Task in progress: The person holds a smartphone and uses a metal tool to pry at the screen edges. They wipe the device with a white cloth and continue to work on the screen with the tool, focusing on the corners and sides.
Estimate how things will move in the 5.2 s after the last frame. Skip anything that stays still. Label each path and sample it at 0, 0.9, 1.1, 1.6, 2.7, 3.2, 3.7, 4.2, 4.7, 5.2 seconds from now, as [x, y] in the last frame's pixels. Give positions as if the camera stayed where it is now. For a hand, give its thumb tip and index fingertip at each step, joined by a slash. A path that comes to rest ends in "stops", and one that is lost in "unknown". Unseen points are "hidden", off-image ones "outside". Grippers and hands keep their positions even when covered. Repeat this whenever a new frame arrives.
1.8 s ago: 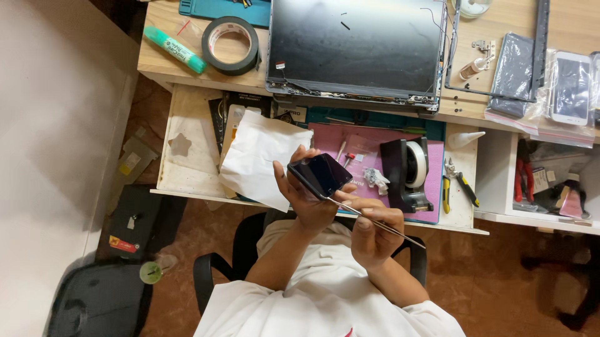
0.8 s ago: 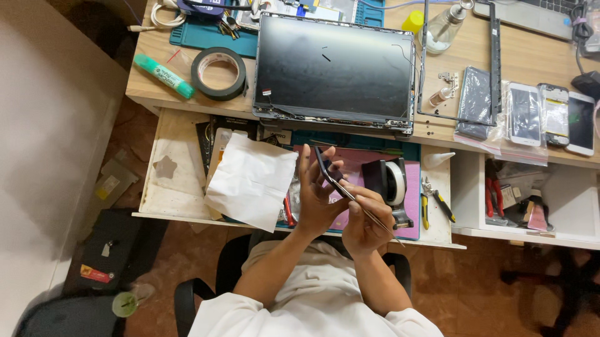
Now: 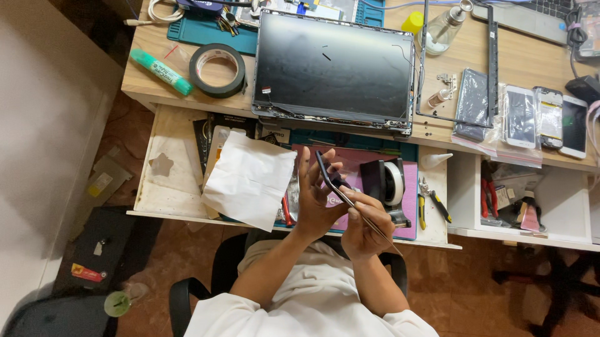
black smartphone: [328, 174] [327, 176] [325, 175] [324, 176] [323, 176] [322, 176] [322, 176] [323, 183] [326, 189] [325, 190]
thin metal pry tool: [367, 220] [369, 224] [367, 224] [367, 224] [364, 224] [365, 223] [365, 225] [378, 235] [375, 245] [373, 250]
left hand: [358, 203]/[304, 151] [358, 205]/[301, 152] [357, 204]/[301, 152] [356, 204]/[300, 153] [355, 204]/[300, 154] [356, 203]/[298, 154] [354, 202]/[299, 154] [355, 202]/[292, 159] [351, 204]/[288, 166] [350, 208]/[285, 172]
right hand: [349, 210]/[354, 205] [349, 212]/[355, 207] [347, 212]/[353, 207] [347, 212]/[354, 207] [347, 211]/[352, 206] [346, 211]/[353, 207] [345, 212]/[351, 208] [357, 224]/[363, 217] [357, 236]/[363, 228] [353, 242]/[360, 236]

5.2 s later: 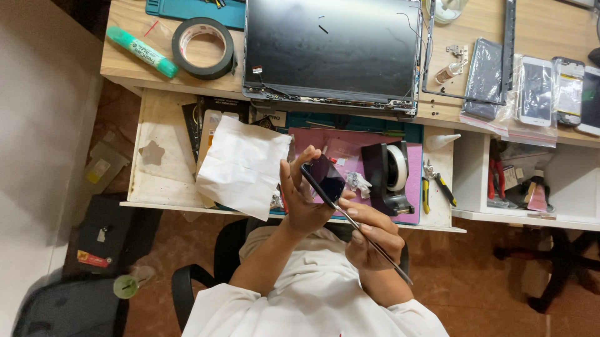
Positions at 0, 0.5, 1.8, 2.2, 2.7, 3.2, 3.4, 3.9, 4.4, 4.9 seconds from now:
black smartphone: [323, 178] [325, 179] [325, 180] [326, 180] [326, 178] [334, 222] [330, 229] [324, 186] [322, 177] [320, 178]
thin metal pry tool: [373, 243] [375, 244] [376, 245] [378, 243] [379, 240] [416, 205] [403, 196] [392, 216] [356, 223] [355, 222]
left hand: [350, 196]/[279, 160] [350, 196]/[280, 160] [348, 194]/[281, 158] [349, 195]/[283, 159] [350, 199]/[279, 156] [326, 239]/[340, 167] [314, 246]/[345, 178] [349, 227]/[319, 160] [351, 195]/[290, 160] [294, 166]/[315, 154]
right hand: [353, 236]/[360, 229] [356, 237]/[362, 230] [360, 237]/[364, 229] [358, 237]/[363, 230] [363, 237]/[371, 229] [403, 202]/[403, 199] [394, 198]/[390, 193] [372, 209]/[375, 202] [341, 221]/[345, 213] [340, 219]/[343, 212]

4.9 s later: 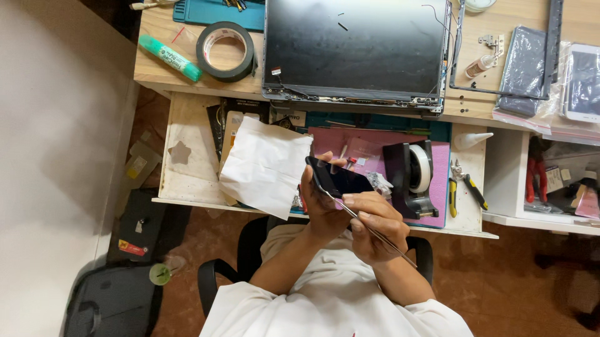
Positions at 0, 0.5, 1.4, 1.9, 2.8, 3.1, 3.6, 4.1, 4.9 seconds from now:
left hand: [310, 167]/[332, 155] [310, 170]/[331, 154] [346, 195]/[308, 162] [313, 176]/[325, 153] [363, 201]/[305, 167] [363, 199]/[305, 168] [362, 204]/[302, 171] [307, 171]/[327, 155] [364, 205]/[305, 171]

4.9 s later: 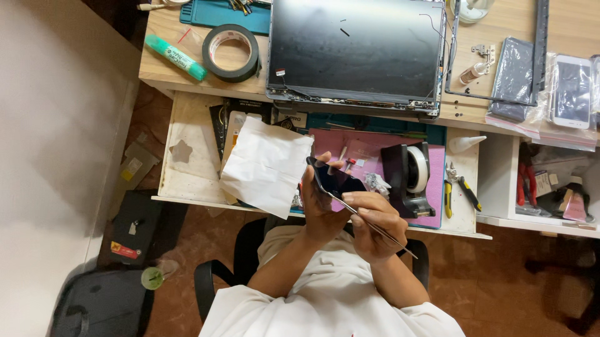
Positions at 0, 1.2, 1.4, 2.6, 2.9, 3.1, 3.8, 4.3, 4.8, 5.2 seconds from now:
black smartphone: [336, 181] [335, 180] [334, 179] [332, 178] [332, 179] [331, 180] [332, 180] [331, 179] [340, 231] [333, 235]
thin metal pry tool: [369, 224] [369, 224] [368, 222] [368, 220] [368, 220] [369, 221] [370, 221] [370, 222] [430, 205] [417, 183]
left hand: [365, 202]/[310, 168] [363, 202]/[308, 168] [363, 201]/[307, 163] [363, 202]/[307, 164] [362, 203]/[307, 164] [362, 202]/[307, 164] [362, 203]/[308, 165] [362, 205]/[306, 166] [332, 243]/[349, 173] [321, 236]/[362, 193]
right hand: [353, 216]/[357, 213] [354, 219]/[359, 213] [354, 216]/[360, 212] [352, 212]/[358, 209] [351, 213]/[358, 208] [355, 214]/[361, 210] [354, 215]/[361, 211] [355, 215]/[361, 212] [413, 204]/[410, 201] [407, 188]/[401, 186]

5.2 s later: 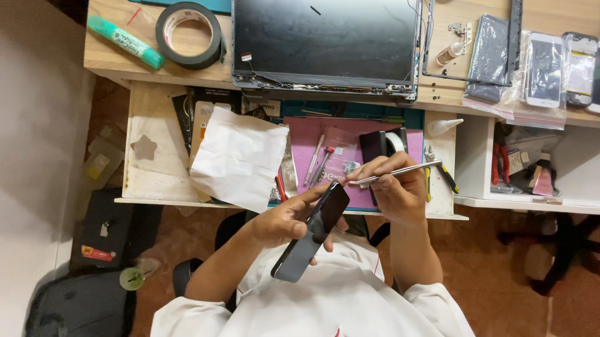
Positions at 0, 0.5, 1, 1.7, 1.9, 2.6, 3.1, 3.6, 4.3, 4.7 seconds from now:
thin metal pry tool: [395, 172] [383, 166] [382, 168] [383, 170] [382, 171] [380, 171] [380, 172] [385, 169] [387, 171] [390, 171]
left hand: [297, 234]/[339, 184] [303, 225]/[333, 178] [305, 229]/[333, 180] [305, 234]/[335, 185] [305, 234]/[337, 186] [305, 236]/[336, 187] [302, 236]/[334, 186] [307, 240]/[334, 188] stops
right hand: [385, 178]/[379, 176] [369, 174]/[369, 171] [367, 177]/[365, 173] [368, 178]/[367, 175] [367, 180]/[367, 176] [364, 179]/[365, 175] [364, 180]/[365, 177] [365, 180]/[366, 178] [366, 180]/[367, 178] [370, 179]/[371, 177]

